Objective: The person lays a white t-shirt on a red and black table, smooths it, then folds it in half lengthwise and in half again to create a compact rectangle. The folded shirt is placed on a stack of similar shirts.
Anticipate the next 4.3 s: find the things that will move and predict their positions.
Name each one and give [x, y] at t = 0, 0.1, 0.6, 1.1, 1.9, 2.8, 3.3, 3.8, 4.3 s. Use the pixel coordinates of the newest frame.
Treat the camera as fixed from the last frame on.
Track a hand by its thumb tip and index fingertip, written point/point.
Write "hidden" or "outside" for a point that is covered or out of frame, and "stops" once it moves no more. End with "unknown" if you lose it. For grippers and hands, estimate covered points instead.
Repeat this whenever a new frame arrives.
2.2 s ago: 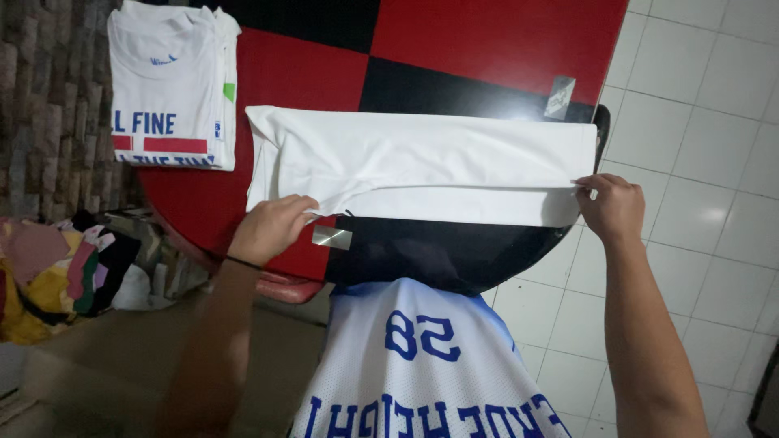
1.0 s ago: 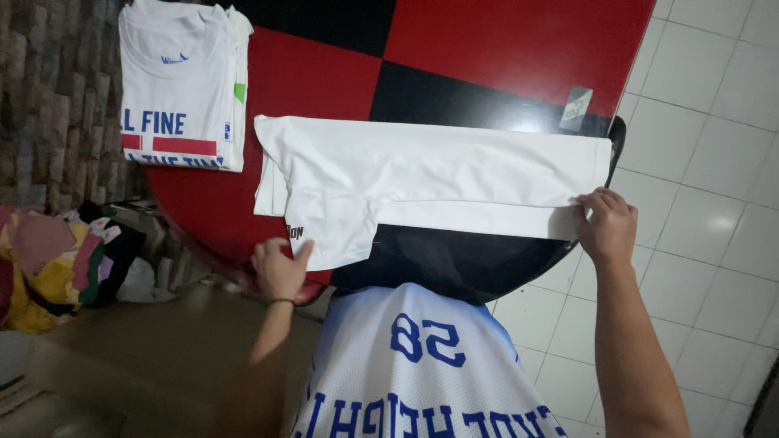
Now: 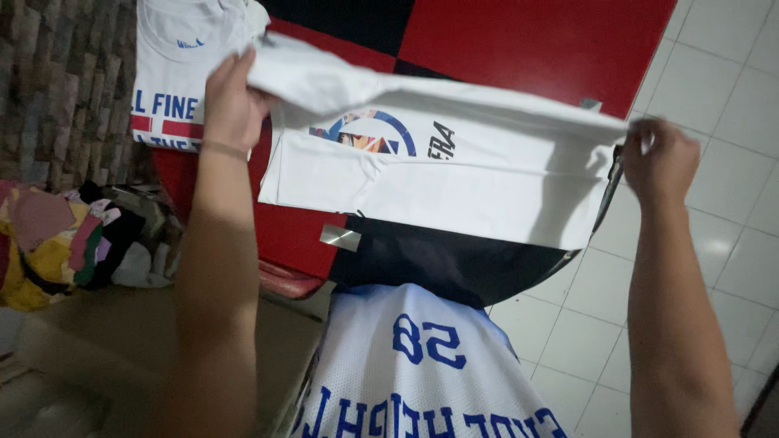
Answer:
white t-shirt with black sleeve lettering: [438, 164] [438, 164] [433, 179] [438, 175] [434, 171] [431, 178] [436, 178] [437, 175] [440, 172]
left hand: [247, 51]/[267, 53] [247, 96]/[268, 93] [264, 216]/[280, 207] [280, 107]/[271, 108] [276, 90]/[269, 90] [357, 159]/[343, 124] [447, 222]/[452, 215] [497, 221]/[501, 180] [497, 217]/[482, 173]
right hand: [638, 138]/[635, 131] [628, 159]/[626, 155] [587, 208]/[586, 204] [552, 198]/[556, 175] [542, 193]/[551, 166] [544, 188]/[574, 162] [562, 218]/[568, 205] [582, 179]/[590, 177] [592, 174]/[600, 173]

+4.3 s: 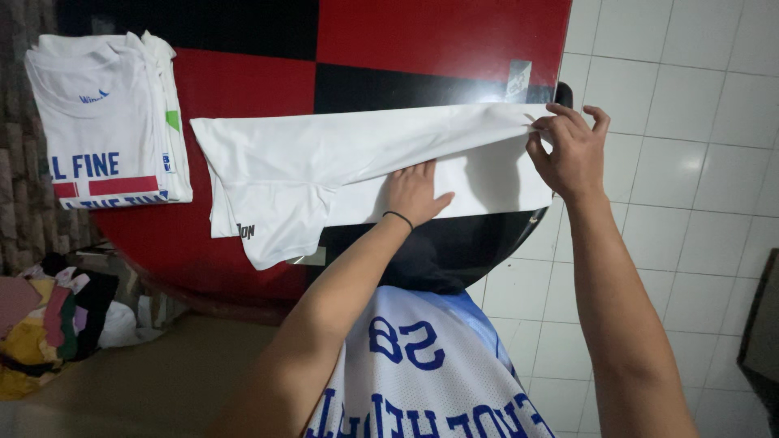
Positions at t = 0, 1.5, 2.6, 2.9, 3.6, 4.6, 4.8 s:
left hand: [451, 195]/[429, 151] [393, 205]/[390, 179] [319, 170]/[299, 150] [293, 173]/[261, 148] [360, 153]/[356, 121] [280, 139]/[242, 111] [238, 129]/[208, 101]
right hand: [534, 134]/[541, 132] [552, 168]/[550, 161] [534, 137]/[564, 115] [547, 150]/[557, 163] [379, 155]/[368, 126] [434, 148]/[454, 111] [451, 143]/[476, 106]

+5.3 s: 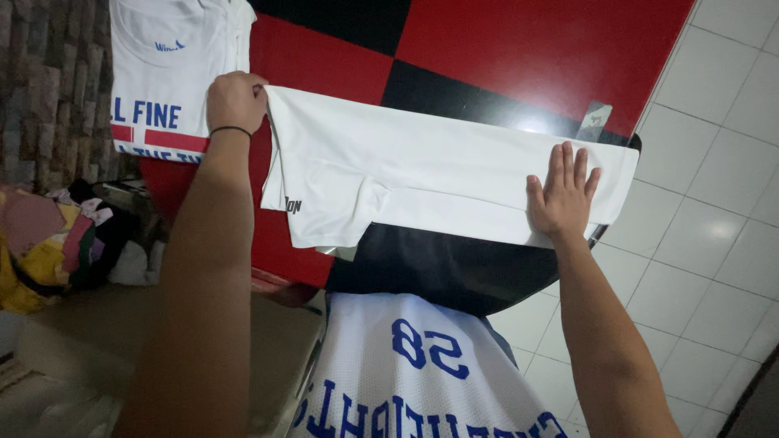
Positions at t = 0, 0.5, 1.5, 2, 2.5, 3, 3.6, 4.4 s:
left hand: [260, 90]/[265, 82] [353, 146]/[355, 119] [354, 216]/[334, 180] [346, 230]/[324, 193] [348, 231]/[328, 194] [352, 234]/[344, 200] [344, 201]/[321, 171] [316, 234]/[302, 216]
right hand: [531, 177]/[561, 147] [529, 176]/[559, 145] [370, 255]/[361, 217] [385, 212]/[392, 201] [367, 231]/[379, 243] [373, 239]/[383, 249] [372, 241]/[384, 248] [381, 260]/[391, 257]

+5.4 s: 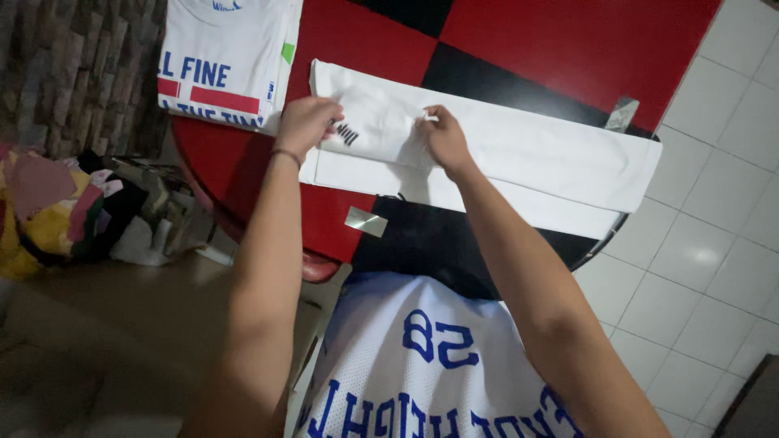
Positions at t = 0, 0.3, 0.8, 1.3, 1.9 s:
left hand: [338, 110]/[338, 109] [351, 115]/[336, 109] [336, 98]/[327, 103] [341, 109]/[329, 111] [355, 109]/[322, 72]
right hand: [416, 122]/[420, 116] [406, 136]/[422, 105] [413, 116]/[418, 106] [412, 122]/[420, 94] [382, 153]/[402, 114]

